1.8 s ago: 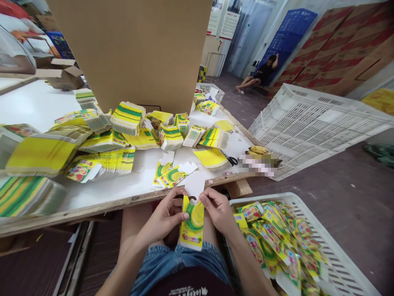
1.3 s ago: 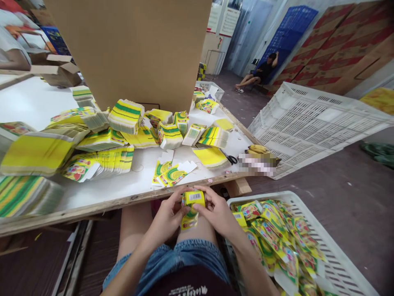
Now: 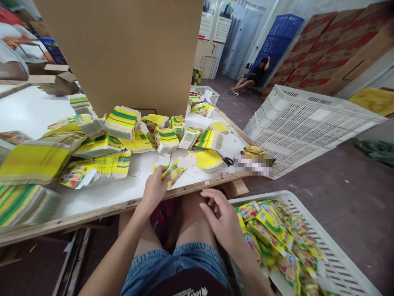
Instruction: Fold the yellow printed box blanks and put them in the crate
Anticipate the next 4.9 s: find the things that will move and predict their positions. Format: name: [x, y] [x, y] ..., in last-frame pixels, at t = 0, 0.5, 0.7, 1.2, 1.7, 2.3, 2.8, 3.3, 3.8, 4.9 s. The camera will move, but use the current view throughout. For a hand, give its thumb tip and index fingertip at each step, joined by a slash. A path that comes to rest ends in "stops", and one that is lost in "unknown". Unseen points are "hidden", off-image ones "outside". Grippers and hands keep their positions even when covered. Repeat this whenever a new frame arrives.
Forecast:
yellow printed box blank: [171, 172] [192, 215] [191, 219] [193, 211] [198, 228] [197, 217] [208, 220] hidden hidden hidden
yellow printed box blank: [159, 166] [159, 166] [159, 166] [159, 166] [159, 166] [159, 166] [159, 166] [163, 172] [171, 171] [193, 208]
left hand: [170, 178]/[170, 174] [195, 207]/[203, 207] [195, 208]/[204, 209] [191, 201]/[194, 196] [197, 224]/[194, 207] [197, 215]/[198, 196] [202, 206]/[201, 189] [162, 177]/[154, 174] [167, 175]/[164, 171] [189, 200]/[192, 197]
right hand: [205, 203]/[202, 194] [196, 202]/[201, 195] [196, 203]/[201, 198] [197, 202]/[195, 204] [206, 206]/[204, 211] [202, 211]/[201, 196] [218, 205]/[215, 199] [225, 210]/[223, 203] [203, 209]/[197, 204] [196, 203]/[195, 198]

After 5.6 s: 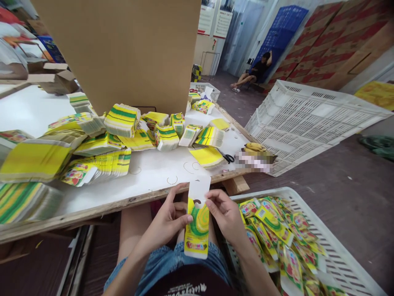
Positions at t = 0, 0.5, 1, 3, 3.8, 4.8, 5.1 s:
stack of yellow box blanks: [79, 174] [79, 174] [79, 174] [130, 169] [130, 171] [136, 172] [136, 172]
left hand: [196, 217]/[191, 190] [195, 213]/[196, 194] [205, 216]/[203, 199] unknown
right hand: [207, 200]/[205, 196] [201, 208]/[200, 196] [209, 203]/[204, 198] [154, 176]/[152, 164] [152, 166]/[155, 159] [152, 167]/[150, 164] [153, 170]/[150, 159]

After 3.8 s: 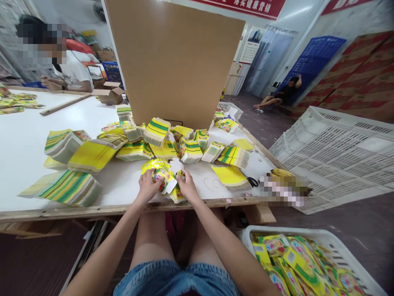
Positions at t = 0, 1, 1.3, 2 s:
left hand: [163, 178]/[160, 170] [171, 166]/[168, 163] unknown

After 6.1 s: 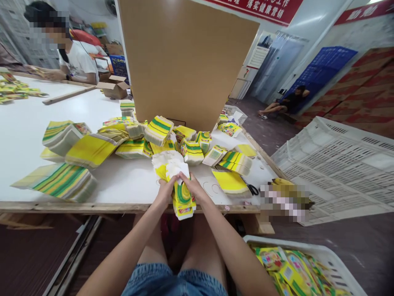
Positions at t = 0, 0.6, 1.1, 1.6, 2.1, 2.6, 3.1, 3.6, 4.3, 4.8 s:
stack of yellow box blanks: [177, 184] [177, 167] [185, 156] [186, 170] [187, 172] [198, 190] [193, 183] [191, 180] stops
yellow printed box blank: hidden hidden [139, 193] [139, 193] [139, 193] [139, 193] [139, 193] [146, 196] [178, 197] [206, 180]
left hand: [179, 173]/[171, 171] [183, 178]/[169, 165] [188, 174]/[174, 153] [185, 177]/[179, 155] [192, 175]/[178, 158] [196, 174]/[199, 179] [192, 179]/[188, 174] [146, 196]/[148, 183] [158, 179]/[170, 185] [197, 175]/[191, 169]
right hand: [179, 172]/[180, 170] [183, 175]/[191, 163] [186, 174]/[198, 156] [180, 181]/[192, 159] [184, 184]/[194, 160] [195, 174]/[190, 177] [193, 171]/[196, 170] [189, 182]/[194, 170] [181, 192]/[181, 184] [210, 176]/[211, 178]

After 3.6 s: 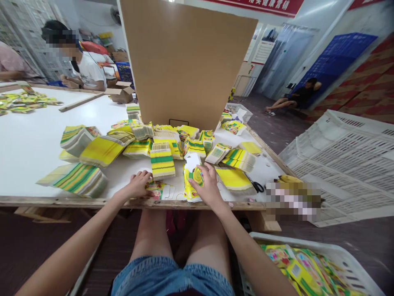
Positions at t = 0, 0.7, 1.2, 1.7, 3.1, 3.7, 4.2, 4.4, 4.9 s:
yellow printed box blank: [151, 192] [179, 189] [207, 175] [216, 186] [250, 265] [240, 265] [240, 264] [241, 262] [246, 266]
left hand: [152, 192]/[154, 180] [161, 174]/[173, 180] [199, 171]/[193, 165] [193, 172]/[190, 165] [233, 256]/[229, 227] [227, 253]/[228, 231] [231, 251]/[230, 229] [235, 253]/[234, 230] [240, 252]/[240, 238]
right hand: [192, 179]/[197, 167] [183, 186]/[183, 179] [211, 172]/[213, 174] [224, 186]/[223, 189] [243, 261]/[240, 235] [248, 251]/[235, 239] [232, 250]/[231, 227] [235, 248]/[233, 228] [244, 243]/[241, 239]

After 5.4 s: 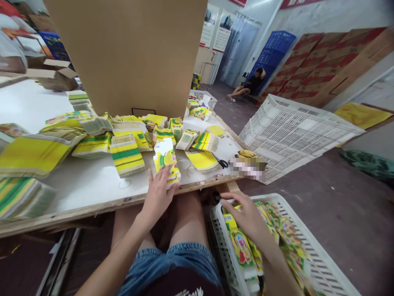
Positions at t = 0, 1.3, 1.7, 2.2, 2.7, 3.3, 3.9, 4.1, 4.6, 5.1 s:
yellow printed box blank: [164, 160] [186, 197] [191, 209] [193, 216] [198, 225] [199, 218] [198, 220] [197, 218] [205, 220] hidden
left hand: [179, 183]/[175, 166] [183, 191]/[182, 183] [188, 212]/[186, 192] [189, 215]/[186, 195] [197, 220]/[191, 203] [198, 216]/[198, 198] [198, 213]/[198, 196] [197, 211]/[197, 194] [200, 211]/[202, 197] [178, 188]/[176, 171]
right hand: [223, 198]/[222, 196] [190, 199]/[192, 204] [198, 206]/[199, 189] [202, 206]/[200, 197] [206, 205]/[204, 209] [212, 205]/[201, 201] [201, 211]/[200, 198] [201, 208]/[199, 195] [218, 203]/[216, 204] [183, 178]/[185, 172]

